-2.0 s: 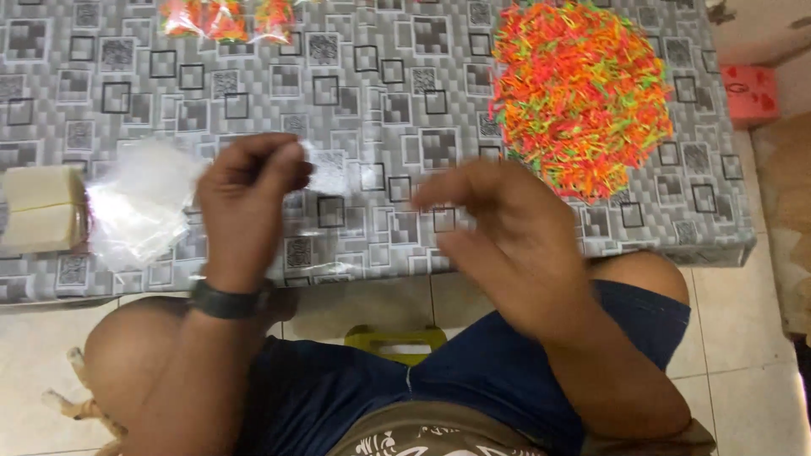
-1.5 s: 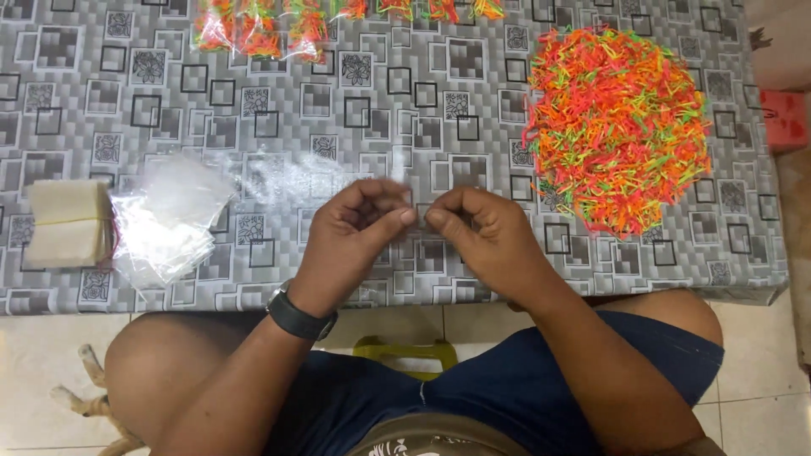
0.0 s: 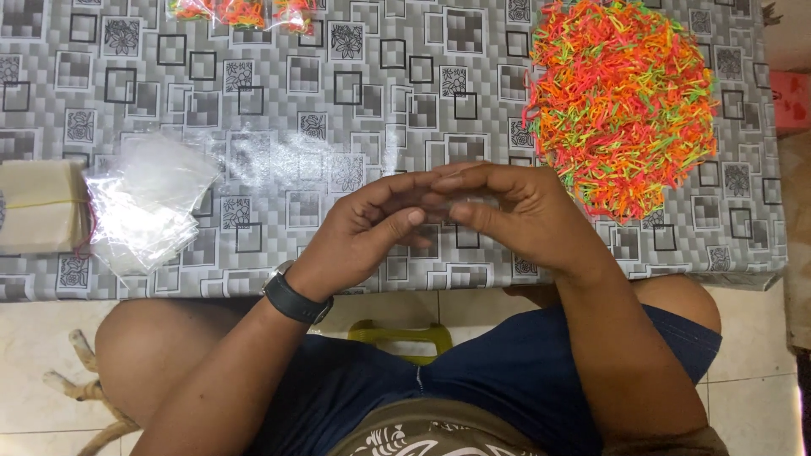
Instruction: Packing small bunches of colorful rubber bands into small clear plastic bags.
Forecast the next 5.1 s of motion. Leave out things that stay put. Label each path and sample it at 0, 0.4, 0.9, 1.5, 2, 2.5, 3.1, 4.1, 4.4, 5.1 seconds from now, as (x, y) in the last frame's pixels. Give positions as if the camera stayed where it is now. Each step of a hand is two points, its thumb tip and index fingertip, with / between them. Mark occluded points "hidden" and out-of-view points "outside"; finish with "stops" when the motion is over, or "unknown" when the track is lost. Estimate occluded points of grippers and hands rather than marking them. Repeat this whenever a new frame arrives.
small clear plastic bag: (433, 209) (430, 208) (433, 205) (426, 199) (375, 159) (376, 158) (376, 164) (384, 169) (387, 169) (393, 173)
left hand: (421, 212)/(437, 173) (412, 203)/(435, 168) (413, 207)/(437, 165) (428, 209)/(425, 164) (389, 179)/(360, 121) (388, 184)/(363, 126) (389, 186)/(368, 131) (392, 192)/(374, 139) (393, 194)/(377, 142) (399, 197)/(386, 145)
right hand: (454, 207)/(441, 190) (456, 208)/(437, 193) (469, 204)/(439, 190) (446, 207)/(422, 182) (560, 131)/(583, 98) (637, 90)/(632, 68) (562, 83)/(576, 88) (630, 86)/(620, 94) (624, 104)/(646, 76) (599, 189)/(628, 142)

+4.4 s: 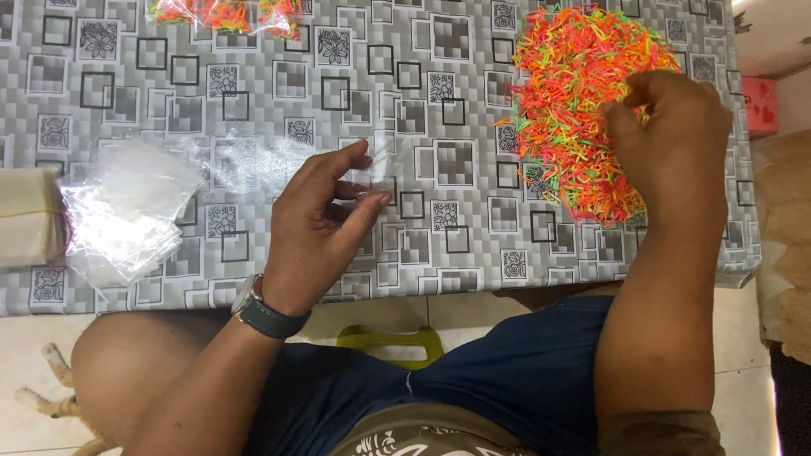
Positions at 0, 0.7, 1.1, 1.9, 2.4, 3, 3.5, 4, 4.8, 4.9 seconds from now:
small clear plastic bag: (376, 174) (383, 178) (386, 178) (392, 188) (412, 198) (422, 204) (421, 204) (418, 203) (425, 205) (425, 206)
small bunch of colorful rubber bands: hidden hidden (629, 108) (606, 115) (450, 175) (436, 193) (435, 193) (417, 207) (424, 210) (425, 209)
left hand: (383, 199)/(366, 146) (389, 201)/(375, 149) (392, 202)/(379, 151) (399, 213)/(386, 161) (419, 227)/(407, 174) (421, 229)/(413, 178) (422, 228)/(412, 175) (421, 227)/(410, 173) (428, 230)/(415, 175) (428, 230)/(414, 175)
right hand: (606, 108)/(626, 81) (584, 191)/(610, 145) (636, 124)/(640, 91) (594, 122)/(601, 116) (456, 181)/(451, 175) (455, 188)/(448, 180) (454, 188)/(448, 186) (471, 180)/(461, 181) (469, 173)/(446, 147) (469, 177)/(440, 142)

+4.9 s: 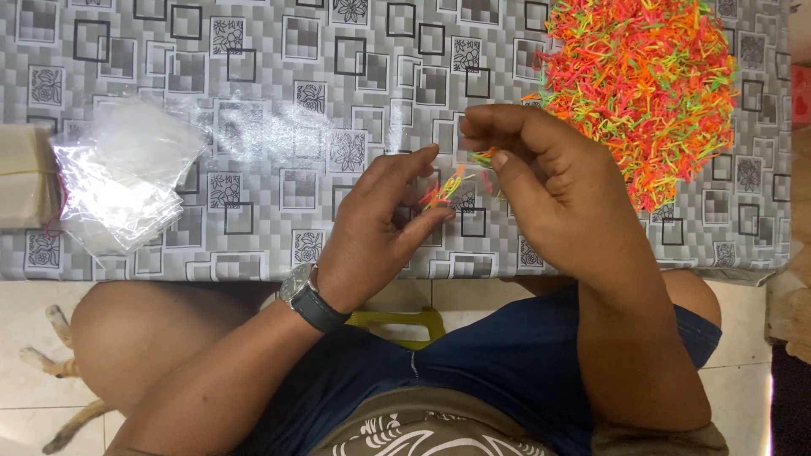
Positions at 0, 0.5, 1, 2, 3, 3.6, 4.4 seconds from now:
small clear plastic bag: (445, 186) (415, 157) (419, 161) (428, 173) (435, 180) (436, 180) (429, 175)
small bunch of colorful rubber bands: (445, 190) (418, 162) (415, 166) (425, 178) (433, 184) (433, 184) (426, 180)
small bunch of colorful rubber bands: hidden hidden hidden (602, 99) (477, 152) (465, 159) (429, 157)
left hand: (446, 212)/(435, 152) (427, 190)/(404, 123) (425, 191)/(402, 123) (435, 201)/(421, 137) (440, 206)/(428, 146) (442, 207)/(430, 146) (432, 205)/(419, 141)
right hand: (498, 157)/(469, 116) (489, 201)/(508, 180) (574, 127)/(570, 118) (603, 100)/(608, 91) (485, 153)/(483, 137) (485, 160)/(480, 134) (683, 95)/(682, 55)

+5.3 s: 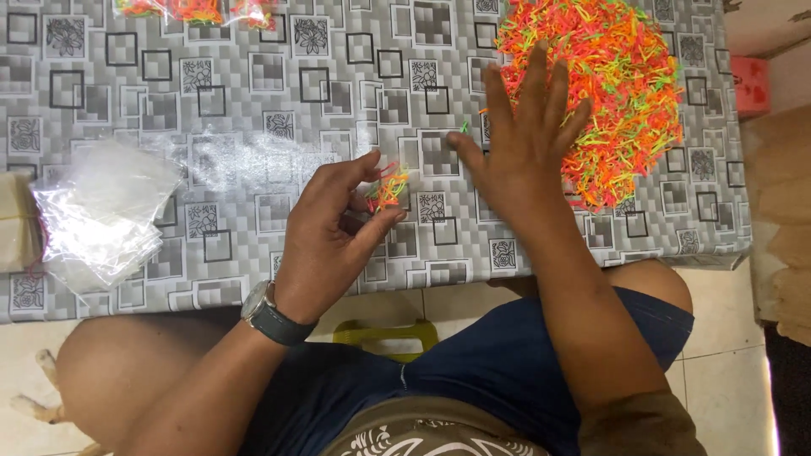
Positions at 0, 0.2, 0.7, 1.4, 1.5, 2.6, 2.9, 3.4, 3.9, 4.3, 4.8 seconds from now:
small bunch of colorful rubber bands: hidden hidden (567, 115) (440, 156) (436, 160) (406, 172) (406, 173) (410, 176) (412, 177) stops
right hand: (457, 138)/(492, 68) (511, 119)/(562, 61) (570, 119)/(574, 119) (442, 162)/(446, 150) (437, 165)/(438, 156) (463, 197)/(468, 191) (551, 136)/(564, 124) (596, 98)/(605, 84) (608, 102)/(602, 93) (566, 112)/(575, 111) (549, 110)/(558, 105)

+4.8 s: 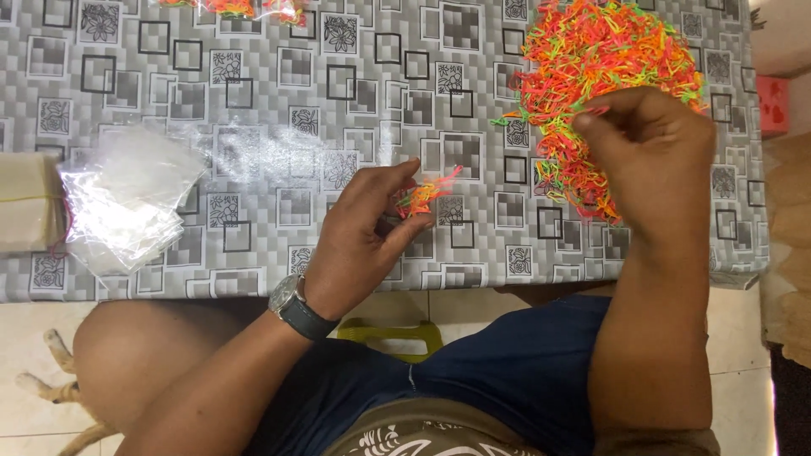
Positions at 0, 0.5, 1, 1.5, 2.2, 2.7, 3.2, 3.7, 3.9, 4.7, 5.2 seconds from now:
small clear plastic bag: (423, 194) (429, 196) (429, 198) (431, 199) (437, 196) (431, 199) (423, 211) (432, 203) (435, 202) (425, 201) (416, 195)
small bunch of colorful rubber bands: (418, 198) (426, 200) (426, 202) (427, 204) (431, 206) (429, 203) (422, 216) (431, 204) (433, 203) (423, 202) (414, 197)
small bunch of colorful rubber bands: (592, 111) (468, 174) (469, 172) (463, 173) (458, 175) (440, 194) hidden hidden hidden hidden hidden
left hand: (428, 221)/(417, 164) (428, 222)/(419, 168) (430, 222)/(420, 169) (432, 225)/(422, 170) (439, 227)/(417, 161) (437, 223)/(417, 158) (416, 201)/(419, 199) (430, 217)/(426, 185) (428, 218)/(426, 178) (432, 226)/(431, 173) (417, 210)/(412, 181)
right hand: (575, 119)/(585, 114) (467, 186)/(467, 183) (475, 176)/(472, 176) (475, 175)/(464, 169) (481, 160)/(467, 145) (471, 165)/(451, 136) (423, 207)/(406, 182) (460, 161)/(467, 158) (467, 169)/(466, 160) (531, 139)/(532, 109) (594, 118)/(589, 110)

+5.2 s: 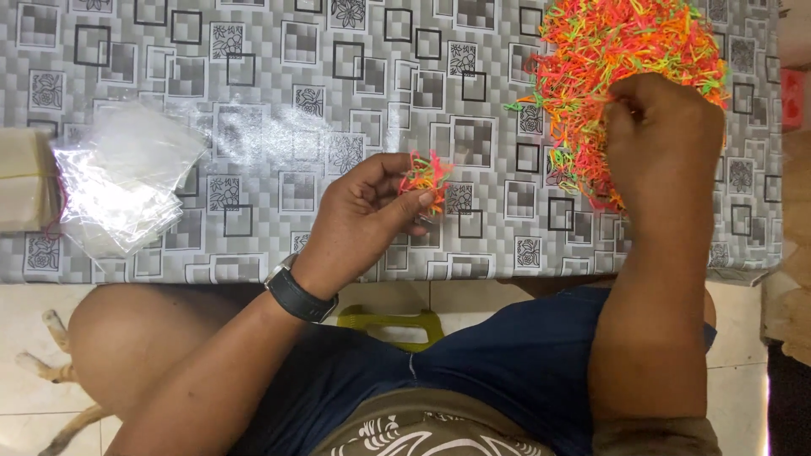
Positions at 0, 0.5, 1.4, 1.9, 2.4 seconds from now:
small clear plastic bag: (426, 184) (416, 175) (440, 194) (437, 192) (401, 155)
small bunch of colorful rubber bands: (424, 185) (416, 177) (439, 195) (437, 193) (401, 156)
small bunch of colorful rubber bands: hidden (565, 148) (465, 175) (444, 172) (394, 134)
left hand: (427, 199)/(422, 169) (424, 198)/(422, 166) (443, 216)/(445, 175) (439, 215)/(437, 167) (408, 179)/(406, 146)
right hand: (614, 106)/(609, 98) (576, 149)/(569, 148) (476, 165)/(467, 155) (484, 157)/(464, 131) (480, 155)/(492, 123)

